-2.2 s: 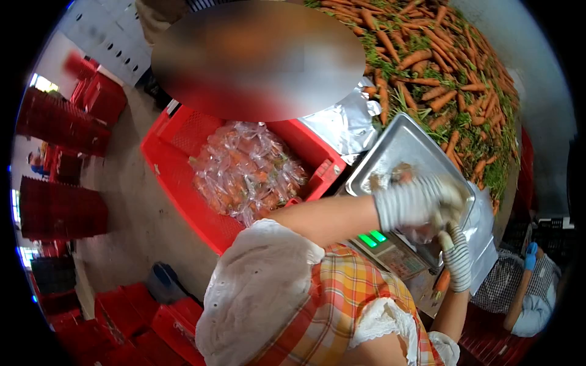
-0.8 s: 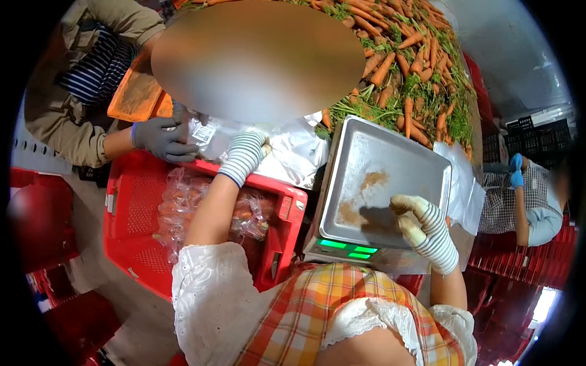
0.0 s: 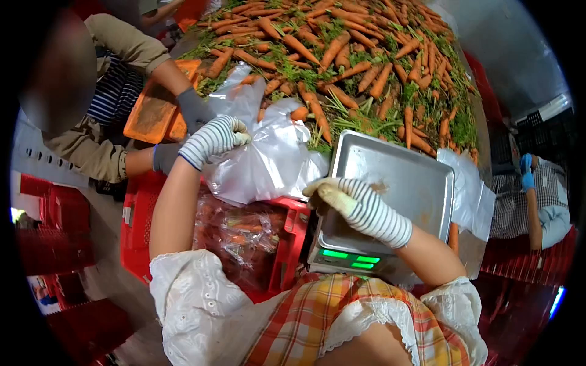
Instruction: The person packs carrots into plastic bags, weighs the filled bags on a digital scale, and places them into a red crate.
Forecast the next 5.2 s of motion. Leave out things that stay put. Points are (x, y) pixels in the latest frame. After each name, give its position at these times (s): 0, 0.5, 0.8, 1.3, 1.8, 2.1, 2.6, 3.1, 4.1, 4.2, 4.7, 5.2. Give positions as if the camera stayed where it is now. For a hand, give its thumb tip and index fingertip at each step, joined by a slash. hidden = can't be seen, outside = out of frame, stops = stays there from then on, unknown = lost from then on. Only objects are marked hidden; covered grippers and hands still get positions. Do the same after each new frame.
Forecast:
stack of empty plastic bags: (261, 160) (259, 161) (270, 169) (289, 177) (297, 184) (300, 183) (283, 184) (276, 164) stops
clear plastic bag: hidden hidden hidden (358, 214) (300, 195) (311, 198) (346, 186) (451, 228) (439, 269) (438, 270) (449, 279) (451, 279)
left hand: (247, 140)/(242, 143) (252, 134)/(248, 140) (262, 136)/(267, 130) (282, 170)/(285, 152) (286, 165)/(276, 158) (295, 153)/(283, 148) (289, 164)/(282, 151) (284, 136)/(281, 131) (429, 241)/(426, 242) (425, 241)/(421, 241) (438, 275)/(435, 256) (449, 279)/(442, 263)
right hand: (321, 191)/(307, 195) (285, 168)/(280, 176) (307, 149)/(309, 145) (381, 192)/(363, 178) (361, 199)/(355, 200) (332, 217)/(331, 216) (400, 122)/(372, 130) (502, 200)/(496, 156) (493, 208)/(490, 192) (489, 218)/(486, 206) (457, 272)/(451, 265) (461, 268)/(456, 268)

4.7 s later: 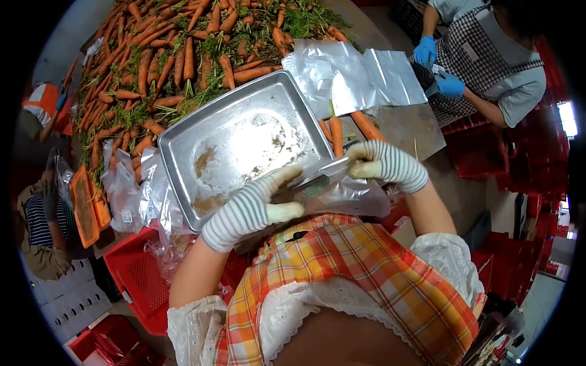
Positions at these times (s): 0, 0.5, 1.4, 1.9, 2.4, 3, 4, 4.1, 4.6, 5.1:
clear plastic bag: (341, 190) (303, 200) (243, 154) (225, 166) (195, 142) (207, 126) (224, 158) (210, 157) (185, 152) (170, 143)
pair of leafy carrots: hidden hidden hidden hidden (208, 17) (212, 25) (157, 70) (164, 94) (198, 93) (233, 170)
left hand: (296, 202)/(296, 177) (296, 203)/(285, 187) (173, 178)/(152, 160) (183, 181)/(177, 153) (131, 184)/(130, 158) (150, 145)/(161, 134) (150, 142)/(152, 118) (144, 135)/(137, 117) (103, 132)/(114, 118) (92, 171)/(104, 127)
right hand: (351, 174)/(342, 169) (293, 183)/(299, 183) (311, 90)/(306, 96) (249, 159)/(245, 141) (190, 65)/(182, 61) (229, 25)/(212, 22) (168, 105)/(159, 105) (173, 126)/(166, 108) (200, 114)/(197, 97) (237, 164)/(238, 161)

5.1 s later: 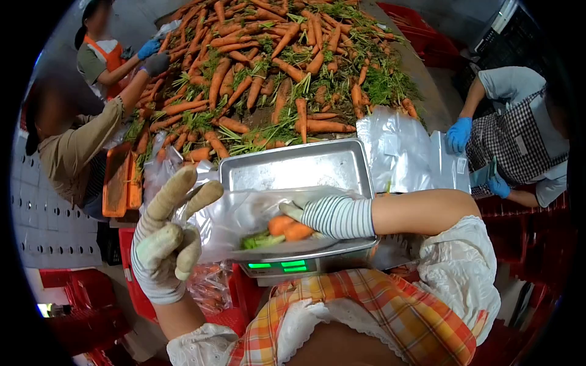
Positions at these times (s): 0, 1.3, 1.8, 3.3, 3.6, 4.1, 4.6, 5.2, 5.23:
clear plastic bag: (266, 222) (285, 196) (296, 202) (288, 208) (283, 226) (299, 219) (301, 215) (287, 218) (286, 221)
pair of leafy carrots: (291, 228) (305, 224) stops
pair of carrots with trimmed stalks: hidden (300, 77) (275, 96) (273, 85) (249, 129) (268, 128) (276, 122) (329, 113) (310, 121)
left hand: (175, 222)/(188, 171) (233, 150)/(244, 140) (257, 111)/(270, 120) (216, 140)/(222, 127) (229, 154)/(232, 147) (251, 151)/(258, 145) (253, 127)/(261, 136) (163, 156)/(219, 145) (158, 163)/(219, 150)
right hand: (298, 225)/(297, 219) (285, 71)/(292, 79) (281, 93)/(287, 84) (279, 123)/(274, 75) (275, 151)/(257, 90) (283, 135)/(267, 98) (291, 124)/(271, 98) (298, 128)/(302, 77) (282, 159)/(285, 97)

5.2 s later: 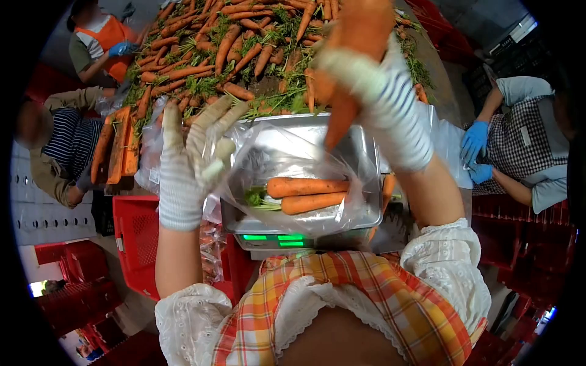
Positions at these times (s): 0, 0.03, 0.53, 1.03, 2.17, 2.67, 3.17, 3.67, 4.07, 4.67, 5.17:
stack of empty plastic bags: (197, 171) (197, 171) (197, 171) (197, 171) (197, 171) (197, 171) (197, 171) (197, 171) (197, 171) (197, 171) (184, 191)
clear plastic bag: (293, 181) (293, 183) (269, 201) (268, 273) (282, 236) (268, 252) (246, 242) (148, 278) (194, 246) (200, 243) (200, 243)
pair of leafy carrots: (308, 194) (308, 194) (308, 194) (308, 194) (304, 202) (289, 219) (231, 240) (183, 255) (203, 245) (205, 242) hidden
pair of carrots with trimmed stalks: (355, 64) (334, 70) (289, 191) (272, 265) (262, 251) (252, 257) (199, 262) (164, 262) (198, 238) (203, 235) hidden
left hand: (164, 107)/(226, 99) (158, 112)/(226, 102) (114, 186)/(195, 145) (144, 233)/(131, 186) (312, 236)/(291, 147) (249, 215)/(259, 149) (283, 239)/(294, 184) (148, 248)/(147, 236) (220, 228)/(218, 225) (214, 230)/(208, 220) (165, 183)/(177, 187)
right hand: (320, 77)/(324, 33) (298, 109)/(306, 49) (332, 206)/(317, 167) (353, 268)/(335, 218) (309, 181)/(290, 150) (338, 232)/(329, 192) (318, 220)/(316, 216) (230, 274)/(215, 255) (238, 234)/(233, 224) (244, 235)/(235, 225) (188, 215)/(192, 181)

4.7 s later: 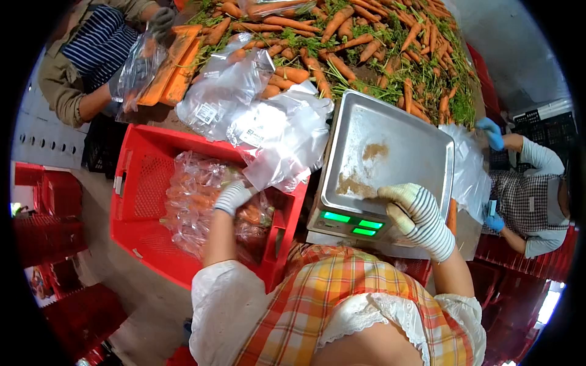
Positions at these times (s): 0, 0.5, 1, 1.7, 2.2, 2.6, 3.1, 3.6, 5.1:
stack of empty plastic bags: (284, 137) (316, 135) (293, 117) stops
clear plastic bag: (288, 146) (313, 153) (415, 137) (422, 184) (436, 177) (428, 186) (385, 148) (376, 148) (375, 151)
carrot: hidden hidden (349, 29) (349, 29) (349, 29) (349, 29) (349, 29) (349, 24) (385, 156)
left hand: (254, 198)/(245, 186) (323, 115)/(323, 128) (291, 130)/(293, 107) (430, 208)/(429, 201) (394, 150)/(395, 109) (410, 154)/(417, 132) (356, 129)/(369, 106) (369, 130)/(363, 114) (334, 102)/(349, 83)
right hand: (392, 208)/(384, 195) (323, 168)/(325, 130) (468, 123)/(456, 118) (433, 196)/(429, 196) (500, 170)/(493, 174) (495, 204)/(497, 197) (453, 174)/(429, 168) (351, 33)/(350, 31) (413, 159)/(410, 150)

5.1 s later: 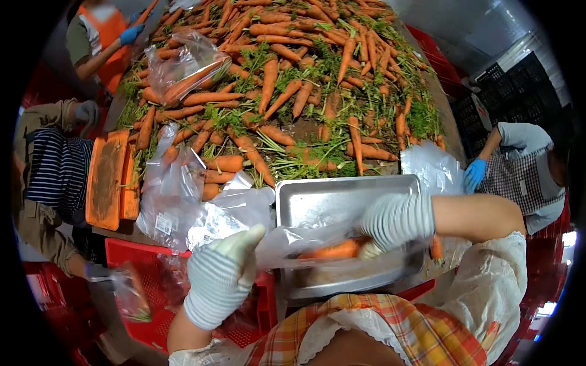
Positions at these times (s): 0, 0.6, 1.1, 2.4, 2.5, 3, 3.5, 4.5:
clear plastic bag: (320, 249) (339, 254) (342, 243) (335, 244) (337, 244) (326, 237) stops
carrot: (331, 251) (346, 234) stops
dirt-streaked carrot: (277, 135) (270, 130) (282, 90) (339, 251) stops
long carrot with pale stalks: (212, 98) (212, 98) (212, 98) (205, 100) (204, 88) (248, 138) (310, 196) (321, 186)
left hand: (251, 251)/(259, 229) (277, 292)/(294, 249) (247, 254)/(262, 208) (211, 99)/(213, 91) (206, 90)/(203, 83) (201, 158)/(213, 123) (319, 232)/(289, 180) (328, 199)/(306, 160)
right hand: (362, 248)/(360, 231) (274, 134)/(283, 124) (304, 76)/(300, 95) (361, 218)/(354, 201) (364, 207)/(358, 198) (337, 132)/(316, 109) (401, 140)/(387, 135) (396, 220)/(388, 132)

